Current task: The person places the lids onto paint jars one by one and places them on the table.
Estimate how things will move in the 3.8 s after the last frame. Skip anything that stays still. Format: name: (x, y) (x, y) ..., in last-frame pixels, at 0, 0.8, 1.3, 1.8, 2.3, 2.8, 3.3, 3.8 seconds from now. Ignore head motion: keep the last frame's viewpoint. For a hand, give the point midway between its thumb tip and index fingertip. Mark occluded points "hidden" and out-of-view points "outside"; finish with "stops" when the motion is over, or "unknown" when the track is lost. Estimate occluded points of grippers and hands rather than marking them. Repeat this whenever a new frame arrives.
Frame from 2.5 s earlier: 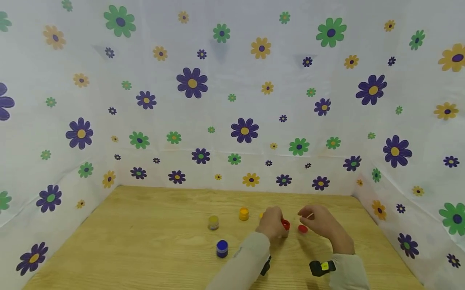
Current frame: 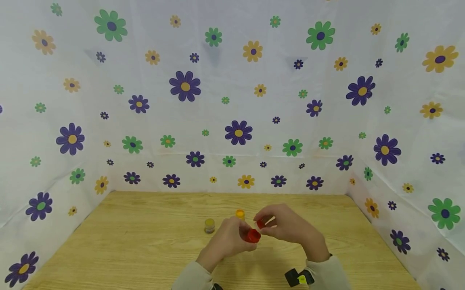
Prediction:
red jar lid: (261, 223) (256, 232) stops
right hand: (248, 222) (245, 229) (244, 230) (244, 231) (247, 225) (246, 231) stops

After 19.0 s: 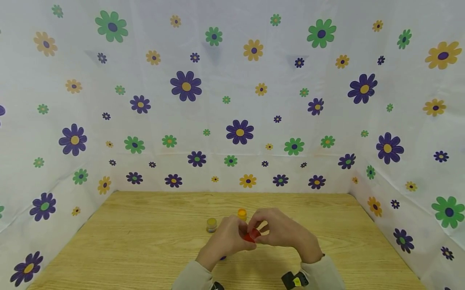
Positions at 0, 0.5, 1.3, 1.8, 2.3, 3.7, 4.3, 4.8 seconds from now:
red paint jar: (248, 236) (249, 236) (250, 237) (249, 236) (249, 236) (252, 238) (260, 254) (262, 255)
red jar lid: (254, 234) (255, 234) (254, 233) (254, 234) (255, 234) (257, 237) (260, 250) (262, 251)
left hand: (248, 237) (248, 238) (248, 237) (248, 237) (248, 237) (249, 237) (253, 251) (252, 250)
right hand: (244, 231) (244, 231) (242, 228) (244, 233) (244, 232) (246, 224) (254, 217) (253, 218)

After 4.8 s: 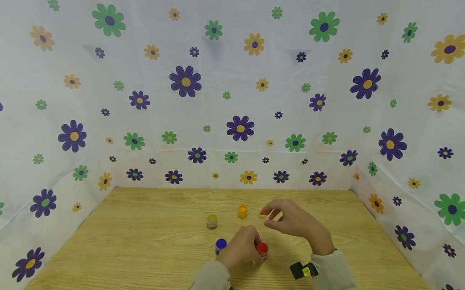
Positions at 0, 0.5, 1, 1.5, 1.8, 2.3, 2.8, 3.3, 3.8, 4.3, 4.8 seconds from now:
orange-yellow paint jar: (242, 212) (242, 212) (243, 209) (244, 207) (242, 206) (239, 206) (234, 221) (235, 228) (238, 232) (241, 238) (243, 239)
orange-yellow jar lid: (263, 216) (263, 216) (263, 216) (263, 216) (263, 216) (263, 216) (261, 213) (264, 217) (262, 218) (251, 230) (248, 233)
left hand: (253, 247) (242, 217) (236, 206) (236, 206) (234, 203) (232, 207) (228, 223) (231, 228) (233, 232) (236, 237) (241, 239)
right hand: (253, 215) (254, 215) (253, 216) (254, 216) (255, 216) (258, 215) (248, 210) (253, 216) (249, 217) (239, 227) (238, 231)

